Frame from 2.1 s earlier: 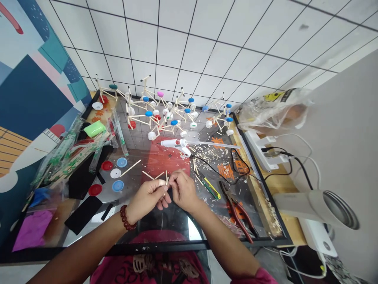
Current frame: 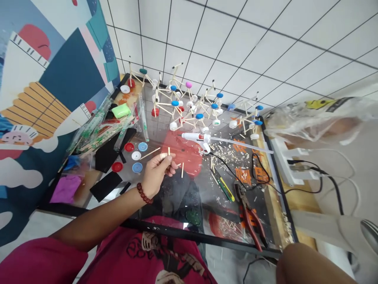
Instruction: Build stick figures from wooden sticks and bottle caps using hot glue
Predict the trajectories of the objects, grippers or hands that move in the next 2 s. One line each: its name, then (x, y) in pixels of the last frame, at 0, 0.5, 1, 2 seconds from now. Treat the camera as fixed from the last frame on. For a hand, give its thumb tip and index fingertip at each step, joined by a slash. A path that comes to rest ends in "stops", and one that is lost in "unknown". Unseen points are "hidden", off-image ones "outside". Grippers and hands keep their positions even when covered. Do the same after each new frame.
short wooden stick: (169, 152) (170, 154) (181, 172) (180, 171)
left hand: (174, 157)/(175, 157) (175, 158)/(176, 159) (181, 174)/(181, 181) (194, 116)/(188, 118)

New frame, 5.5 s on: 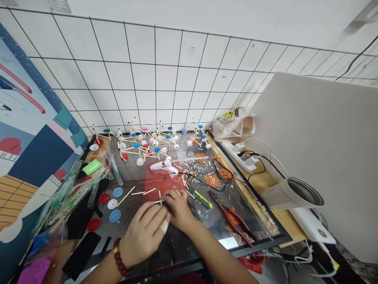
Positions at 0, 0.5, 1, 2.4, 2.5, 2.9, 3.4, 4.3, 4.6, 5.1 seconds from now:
short wooden stick: (158, 202) (159, 204) (160, 206) (158, 216) (158, 215) (155, 206) (128, 188) (157, 202) (159, 203) (160, 205)
left hand: (164, 226)/(170, 219) (159, 214)/(165, 209) (154, 208)/(157, 210) (163, 215)/(163, 215) (162, 214)/(162, 215) (156, 207)/(157, 205) (133, 192)/(128, 187) (154, 205)/(155, 209) (154, 204)/(155, 205) (157, 206)/(157, 215)
right hand: (163, 207)/(160, 203) (166, 206)/(162, 205) (160, 206)/(160, 208) (166, 200)/(161, 201) (162, 205)/(159, 204) (165, 205)/(161, 207) (158, 207)/(162, 204) (167, 197)/(162, 195) (160, 204)/(160, 206) (164, 203)/(163, 205)

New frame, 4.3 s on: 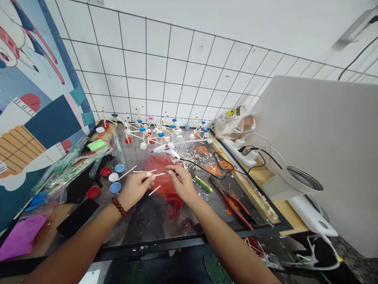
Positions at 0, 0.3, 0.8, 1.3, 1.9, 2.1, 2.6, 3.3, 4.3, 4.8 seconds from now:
short wooden stick: (158, 175) (161, 176) (161, 176) (163, 180) (157, 181) (157, 182) stops
left hand: (155, 176)/(156, 182) (156, 175)/(157, 178) (159, 176)/(157, 186) (153, 176)/(155, 179) (93, 166)/(97, 160) (101, 172)/(110, 164) (116, 174)/(121, 167) (115, 168)/(119, 162) (99, 171)/(88, 158) (79, 161)/(66, 151)
right hand: (169, 171)/(164, 169) (161, 177)/(161, 180) (166, 173)/(165, 178) (167, 172)/(166, 181) (161, 177)/(161, 183) (161, 177)/(162, 183) stops

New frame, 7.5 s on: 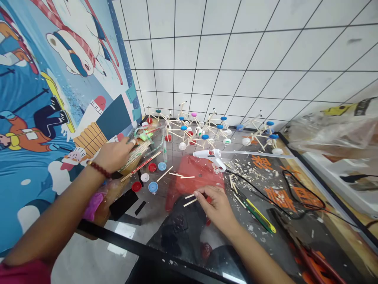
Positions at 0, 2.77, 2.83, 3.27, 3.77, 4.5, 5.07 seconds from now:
short wooden stick: (191, 196) (192, 195) (192, 195) (194, 192) (199, 186) (198, 182) (201, 183)
blue bottle cap: (162, 166) (162, 166) (162, 166) (162, 166) (162, 166) (162, 163) (191, 176)
pile of green-printed stick wrappers: (131, 155) (121, 156) stops
right hand: (196, 191)/(196, 198) (196, 191)/(197, 198) (197, 191)/(197, 198) (200, 188)/(200, 196) (207, 185)/(202, 189) (206, 183)/(203, 187) (207, 183)/(204, 186)

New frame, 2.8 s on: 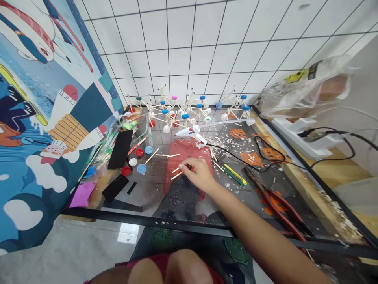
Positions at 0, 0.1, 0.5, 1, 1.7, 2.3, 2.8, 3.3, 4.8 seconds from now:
short wooden stick: (177, 170) (176, 169) (177, 166) (181, 159) (180, 157) stops
blue bottle cap: (148, 150) (148, 150) (148, 150) (148, 150) (148, 148) (173, 152) (175, 156) (174, 157) (157, 164)
right hand: (180, 165)/(181, 171) (180, 165)/(182, 171) (182, 161)/(183, 168) (187, 158)/(185, 162) (187, 156)/(185, 161) stops

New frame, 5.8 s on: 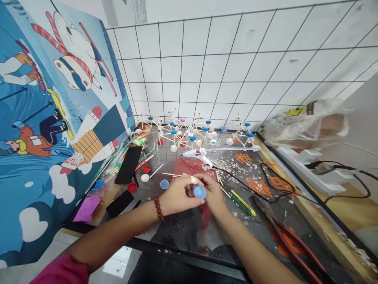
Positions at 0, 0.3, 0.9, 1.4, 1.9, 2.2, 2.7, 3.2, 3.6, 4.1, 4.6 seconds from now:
short wooden stick: (187, 175) (190, 177) (187, 182) (186, 183) (185, 193) (186, 192) (187, 195) (187, 192) hidden hidden hidden
blue bottle cap: (200, 192) (179, 178) (180, 181) (180, 181) (182, 192) (181, 189) (183, 192) (182, 191) (180, 199) (179, 204) (179, 202)
left hand: (205, 204)/(206, 191) (186, 185)/(183, 174) (184, 187)/(185, 177) (184, 185)/(187, 174) (185, 194)/(188, 187) (185, 194)/(189, 188) (188, 198)/(191, 191) (186, 195)/(188, 187) (184, 183)/(183, 203) (188, 214)/(194, 187) (192, 216)/(192, 192)
right hand: (196, 179)/(193, 179) (195, 178)/(192, 178) (193, 184)/(190, 185) (191, 186)/(188, 186) (186, 193)/(185, 198) (189, 195)/(186, 197) (190, 198)/(186, 201) (189, 192)/(186, 197) (188, 198)/(182, 194) (182, 202)/(183, 210) (183, 201)/(184, 212)

